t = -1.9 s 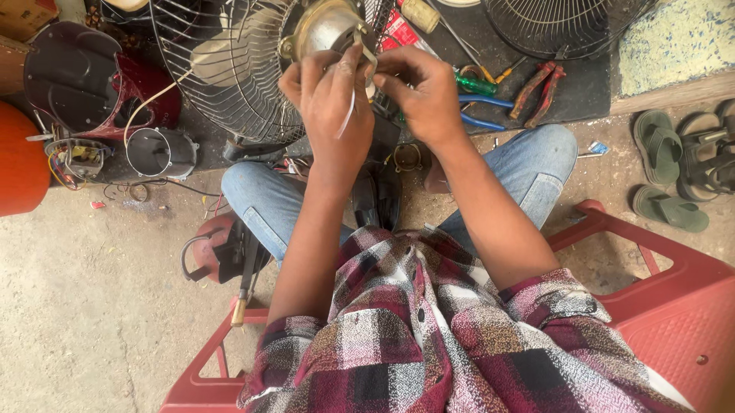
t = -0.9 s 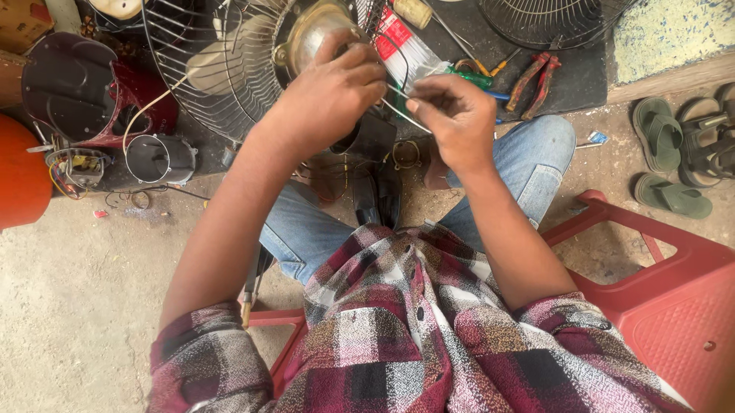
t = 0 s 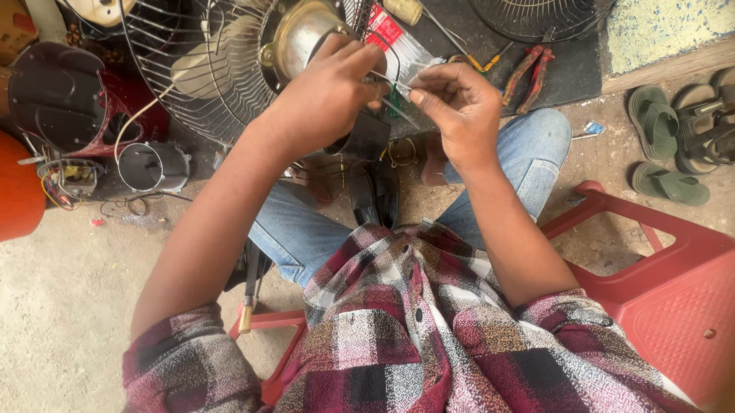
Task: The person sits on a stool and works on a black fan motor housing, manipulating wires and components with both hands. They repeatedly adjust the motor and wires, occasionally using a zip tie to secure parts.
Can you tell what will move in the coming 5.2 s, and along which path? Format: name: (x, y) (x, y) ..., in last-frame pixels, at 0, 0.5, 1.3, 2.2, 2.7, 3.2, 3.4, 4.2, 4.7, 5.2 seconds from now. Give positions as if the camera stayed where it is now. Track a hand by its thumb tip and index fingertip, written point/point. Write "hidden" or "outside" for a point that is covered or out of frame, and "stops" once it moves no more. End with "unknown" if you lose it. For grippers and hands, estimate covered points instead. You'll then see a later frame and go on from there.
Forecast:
black vented motor cover: (362, 134) (362, 134) (359, 136) (407, 92) (381, 86) (378, 87) (378, 88) (373, 90) (372, 93) (377, 95)
left hand: (362, 102)/(380, 91) (359, 98)/(380, 93) (379, 104)/(378, 94) (381, 113)/(385, 106) (389, 125)/(394, 84) (364, 123)/(367, 78) (362, 117)/(364, 76) (352, 131)/(353, 79) (351, 120)/(349, 79) (356, 123)/(354, 82)
right hand: (414, 96)/(420, 78) (415, 109)/(419, 91) (361, 174)/(382, 101) (422, 141)/(426, 56) (395, 140)/(444, 30) (364, 137)/(420, 19) (360, 135)/(417, 17) (356, 141)/(412, 22) (358, 143)/(411, 24) (365, 149)/(411, 28)

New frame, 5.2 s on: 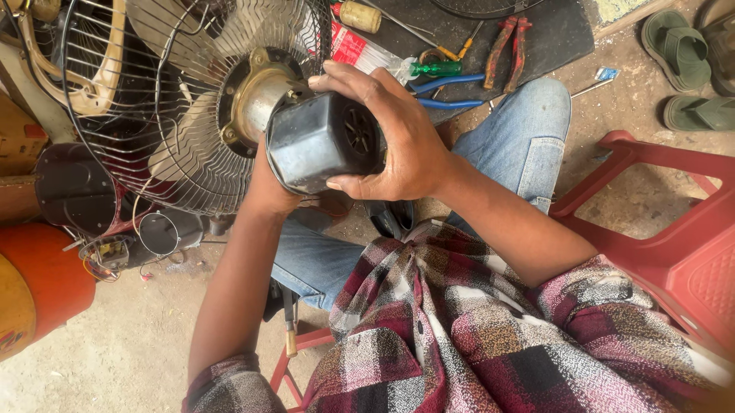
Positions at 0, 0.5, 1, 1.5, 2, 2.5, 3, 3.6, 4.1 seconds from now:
wire-caged fan with metal motor: (257, 100) (261, 103) (260, 107) (259, 110) (259, 109) (259, 113) (260, 110) (259, 113) (263, 116)
black vented motor cover: (323, 141) (321, 153) (320, 156) (318, 157) (320, 159) (322, 162) stops
left hand: (330, 152)/(320, 112) (318, 166)/(311, 131) (310, 164)/(301, 135) (303, 166)/(290, 137) (318, 181)/(291, 139) (308, 173)/(289, 145) (314, 178)/(295, 139) (318, 189)/(292, 147) (330, 193)/(306, 153)
right hand: (335, 182)/(340, 68) (327, 196)/(337, 75) (328, 196)/(343, 75) (325, 201)/(338, 78) (326, 204)/(338, 80) (327, 209)/(342, 83) (327, 214)/(348, 80) (323, 215)/(345, 82) (329, 214)/(343, 76)

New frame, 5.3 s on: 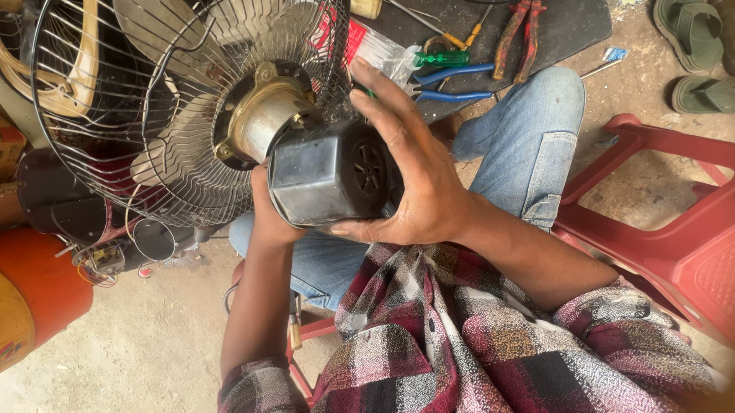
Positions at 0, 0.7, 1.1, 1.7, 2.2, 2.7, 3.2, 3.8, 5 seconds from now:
black vented motor cover: (331, 174) (330, 175) (329, 176) (329, 177) (329, 175) (324, 168) (323, 166) stops
left hand: (328, 200)/(318, 163) (325, 213)/(289, 164) (328, 209)/(291, 162) (327, 205)/(294, 161) (318, 206)/(308, 161) (285, 182)/(293, 155) (210, 197)/(300, 138) (223, 204)/(297, 134) (265, 187)/(288, 134)
right hand: (329, 234)/(354, 97) (329, 232)/(353, 103) (329, 237)/(351, 106) (329, 235)/(355, 106) (331, 238)/(364, 102) (326, 235)/(361, 104) (324, 233)/(354, 105) (323, 232)/(356, 108) (331, 232)/(364, 114)

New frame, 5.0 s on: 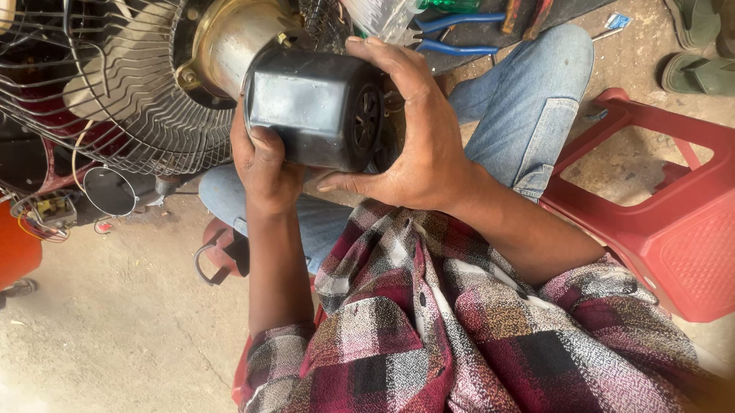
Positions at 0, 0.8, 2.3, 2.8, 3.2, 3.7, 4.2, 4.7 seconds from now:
left hand: (251, 135)/(276, 75) (259, 133)/(291, 81) (279, 136)/(271, 72) (273, 144)/(269, 74) (271, 142)/(263, 68) (273, 143)/(264, 68) (277, 146)/(262, 69) (269, 149)/(261, 64)
right hand: (325, 191)/(379, 49) (332, 183)/(377, 48) (323, 182)/(360, 52) (315, 187)/(354, 54) (310, 187)/(352, 55) stops

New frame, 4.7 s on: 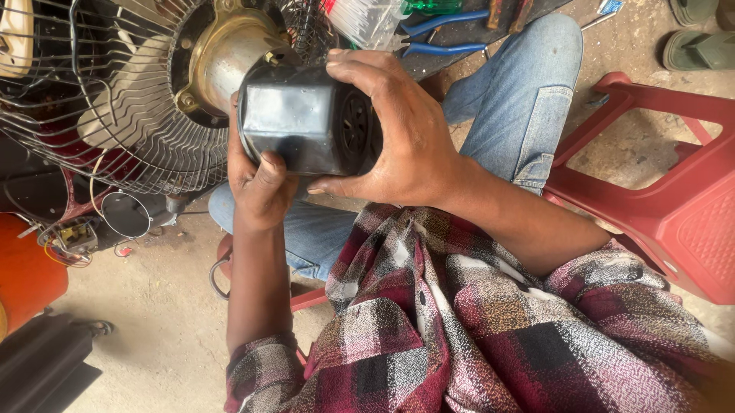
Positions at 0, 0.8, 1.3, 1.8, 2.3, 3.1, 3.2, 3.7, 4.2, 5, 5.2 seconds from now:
wire-caged fan with metal motor: (227, 60) (230, 62) (227, 64) (230, 59) (232, 59) (236, 59) (235, 61) (238, 54) (238, 53) (230, 41) (230, 43)
black vented motor cover: (307, 119) (310, 124) (307, 121) (313, 116) (314, 107) (334, 101) (337, 100) (334, 108) (325, 105) (320, 104) (319, 103)
left hand: (268, 161)/(257, 81) (269, 140)/(273, 81) (262, 131)/(282, 92) (255, 120)/(268, 104) (270, 147)/(265, 125) (299, 148)/(314, 133) (294, 153)/(313, 136) (317, 150)/(330, 124) (317, 129)/(314, 115) (327, 123)/(302, 81) (331, 127)/(320, 99)
right hand: (311, 191)/(336, 70) (386, 108)/(375, 105) (366, 113)/(372, 107) (368, 110)/(381, 96) (367, 99)/(381, 89) (395, 75)/(398, 75) (396, 72)/(401, 74) (397, 83)/(404, 80) (389, 82)/(399, 76) stops

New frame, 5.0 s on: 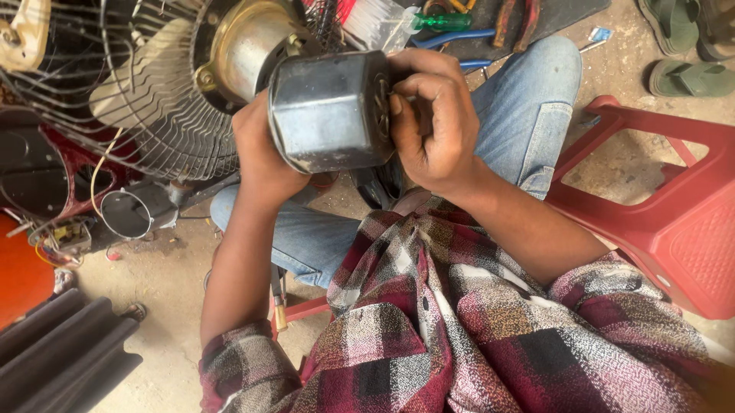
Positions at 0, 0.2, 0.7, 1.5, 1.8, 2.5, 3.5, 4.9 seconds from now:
left hand: (335, 130)/(313, 89) (338, 135)/(330, 107) (321, 148)/(314, 105) (311, 143)/(309, 112) (304, 141)/(304, 115) (312, 140)/(311, 125) (327, 135)/(326, 112) (317, 130)/(319, 119)
right hand: (397, 90)/(405, 84) (393, 93)/(403, 85) (388, 95)/(398, 89) (387, 94)/(398, 86) (387, 93)/(396, 86) (386, 93)/(395, 88) (387, 95)/(398, 89) (393, 139)/(391, 109)

